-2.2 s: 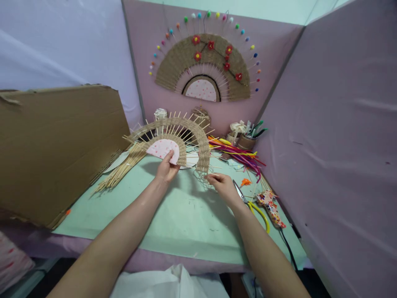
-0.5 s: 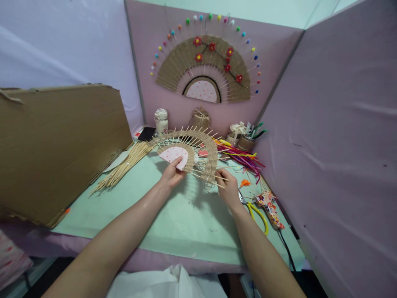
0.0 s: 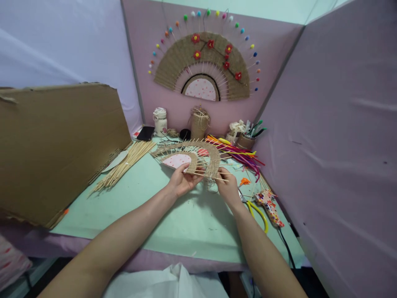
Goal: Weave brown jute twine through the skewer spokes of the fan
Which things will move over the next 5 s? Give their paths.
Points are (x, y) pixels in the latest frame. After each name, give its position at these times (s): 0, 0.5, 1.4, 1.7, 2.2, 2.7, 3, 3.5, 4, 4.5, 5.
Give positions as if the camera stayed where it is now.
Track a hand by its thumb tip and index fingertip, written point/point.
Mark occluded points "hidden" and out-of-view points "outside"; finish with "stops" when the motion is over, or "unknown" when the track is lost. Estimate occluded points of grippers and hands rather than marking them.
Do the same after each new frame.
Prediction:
half-woven jute and skewer fan: (186, 152) (184, 155) (184, 156) (185, 156) (184, 157) (184, 157) (183, 158) (183, 159) (184, 153) (178, 148) (182, 154)
brown jute twine strand: (211, 181) (215, 179) (219, 181) (221, 179) (225, 177) (222, 177) (217, 178) (216, 179) (216, 180) (209, 182) (205, 185)
left hand: (191, 164)/(199, 163) (202, 173)/(212, 175) (202, 174)/(210, 172) (202, 176)/(210, 174) (203, 178)/(210, 175) (202, 178)/(210, 177) (201, 181)/(210, 181) (179, 174)/(185, 176) (177, 171)/(181, 168) (166, 167)/(168, 159) (166, 174)/(170, 165)
right hand: (216, 173)/(211, 174) (213, 175)/(211, 180) (221, 172)/(222, 176) (225, 170)/(223, 171) (229, 167)/(228, 168) (224, 167)/(222, 171) (214, 171)/(215, 175) (214, 171)/(214, 174) (216, 172)/(219, 176) (211, 177)/(209, 179) (205, 183)/(203, 185)

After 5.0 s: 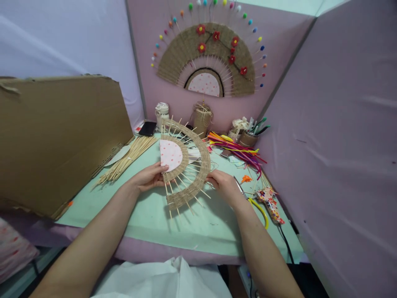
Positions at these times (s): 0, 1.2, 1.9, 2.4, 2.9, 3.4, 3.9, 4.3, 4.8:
half-woven jute and skewer fan: (184, 150) (180, 150) (181, 149) (182, 153) (179, 152) (181, 153) (183, 156) stops
brown jute twine strand: (207, 180) (210, 175) (211, 175) (209, 174) (211, 174) (213, 176) (214, 177) (216, 177) (217, 176)
left hand: (169, 169)/(172, 161) (160, 163)/(168, 161) (162, 166)/(166, 161) (162, 167)/(166, 160) (158, 164)/(163, 158) (159, 167)/(163, 159) (158, 168)/(164, 163) stops
right hand: (207, 179)/(205, 181) (214, 173)/(214, 174) (214, 173)/(217, 176) (206, 180)/(211, 182) (215, 172)/(218, 176) (216, 171)/(217, 174) (215, 172)/(215, 175) (219, 168)/(223, 173) (220, 168)/(221, 171)

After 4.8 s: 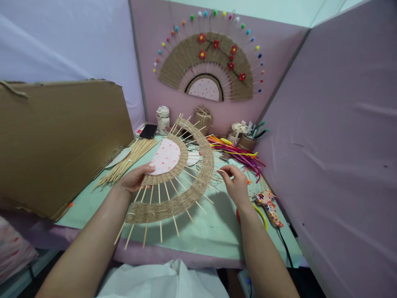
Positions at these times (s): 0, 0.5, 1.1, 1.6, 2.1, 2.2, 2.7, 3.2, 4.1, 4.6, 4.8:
half-woven jute and skewer fan: (183, 161) (183, 162) (183, 165) (189, 169) (186, 162) (177, 157) (170, 160) stops
brown jute twine strand: (216, 179) (218, 178) (219, 180) (204, 168) (202, 164) (213, 178) (210, 170) stops
left hand: (156, 170)/(163, 163) (156, 170)/(164, 164) (152, 170)/(162, 168) (162, 176)/(172, 169) (169, 160)/(173, 155) (162, 155)/(167, 151) (155, 163)/(160, 157) (154, 163)/(159, 159) (154, 167)/(162, 165) stops
right hand: (220, 170)/(221, 173) (225, 168)/(224, 170) (226, 177)/(226, 181) (224, 165)/(224, 170) (219, 156)/(219, 160) (213, 152)/(214, 155) (200, 150)/(203, 151) (200, 149)/(206, 144) (205, 143)/(209, 143) (200, 143)/(202, 143) (199, 145)/(202, 144)

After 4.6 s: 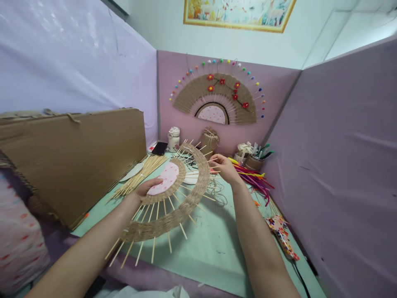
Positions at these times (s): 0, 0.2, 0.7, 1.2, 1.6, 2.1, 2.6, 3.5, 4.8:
half-woven jute and skewer fan: (180, 178) (180, 178) (184, 186) (185, 187) (185, 189) (187, 187) (188, 191) (191, 198) (191, 203)
brown jute twine strand: (216, 190) (216, 191) (220, 189) (221, 187) (223, 186) (222, 180) (222, 184) (222, 176) (211, 166)
left hand: (164, 182)/(170, 180) (164, 182)/(171, 180) (167, 188)/(175, 181) (168, 189)/(176, 181) (169, 190)/(177, 183) (169, 189)/(177, 184) (170, 192)/(178, 186) (171, 198)/(180, 193) (176, 195)/(182, 192)
right hand: (209, 163)/(211, 162) (208, 164)/(210, 163) (213, 168)/(217, 166) (219, 169)/(220, 166) (219, 167)/(220, 163) (218, 163)/(217, 163) (213, 165)/(216, 168) (221, 164)/(220, 165) (207, 162)/(209, 164)

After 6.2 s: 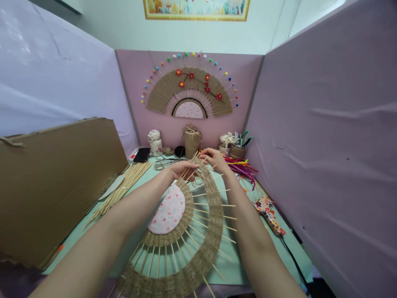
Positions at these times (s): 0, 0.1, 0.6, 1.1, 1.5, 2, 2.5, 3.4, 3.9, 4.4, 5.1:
half-woven jute and skewer fan: (187, 214) (187, 214) (189, 217) (190, 217) (193, 217) (196, 217) (195, 217) (193, 217) (193, 217) (191, 217) (190, 216)
brown jute twine strand: (202, 159) (202, 158) (202, 157) (202, 159) (205, 160) (208, 161) (209, 161) (208, 164) (212, 168) (215, 173) (219, 174)
left hand: (199, 166)/(205, 165) (200, 167)/(206, 165) (201, 168)/(208, 166) (203, 169)/(209, 167) (208, 173)/(210, 171) (210, 163)/(208, 162) (207, 163)/(204, 162) (204, 161)/(203, 162) (205, 164)/(205, 161) (195, 176)/(200, 161) (198, 171)/(200, 162)
right hand: (201, 156)/(201, 157) (203, 155)/(202, 156) (204, 152)/(203, 153) (201, 156)/(201, 158) (202, 157)/(203, 159) (205, 157)/(208, 158) (210, 154)/(210, 157) (209, 164)/(209, 165) (211, 163)/(210, 163) (210, 166)/(207, 166) (211, 164)/(209, 164)

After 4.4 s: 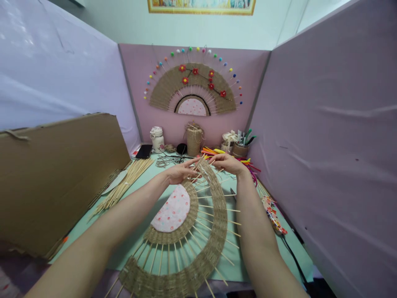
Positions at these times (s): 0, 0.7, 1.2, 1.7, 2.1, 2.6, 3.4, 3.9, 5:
half-woven jute and skewer fan: (192, 214) (191, 213) (189, 212) (186, 213) (185, 213) (176, 202) (174, 197) (171, 195) (167, 190)
brown jute twine strand: (217, 171) (221, 172) (220, 171) (211, 176) (210, 177) (209, 173) (206, 177) (204, 177) (199, 177)
left hand: (197, 173)/(202, 158) (200, 168)/(202, 159) (196, 168)/(198, 159) (190, 170)/(193, 161) (178, 191)/(184, 184) (168, 182)/(171, 174) (163, 178)/(166, 170) (162, 177)/(162, 171) (155, 175)/(158, 176)
right hand: (212, 163)/(209, 164) (213, 161)/(212, 162) (213, 160)/(213, 161) (209, 169)/(206, 168) (206, 171)/(203, 170) (203, 161)/(200, 161) (196, 166)/(194, 166) (195, 164)/(194, 165) (196, 159)/(195, 160)

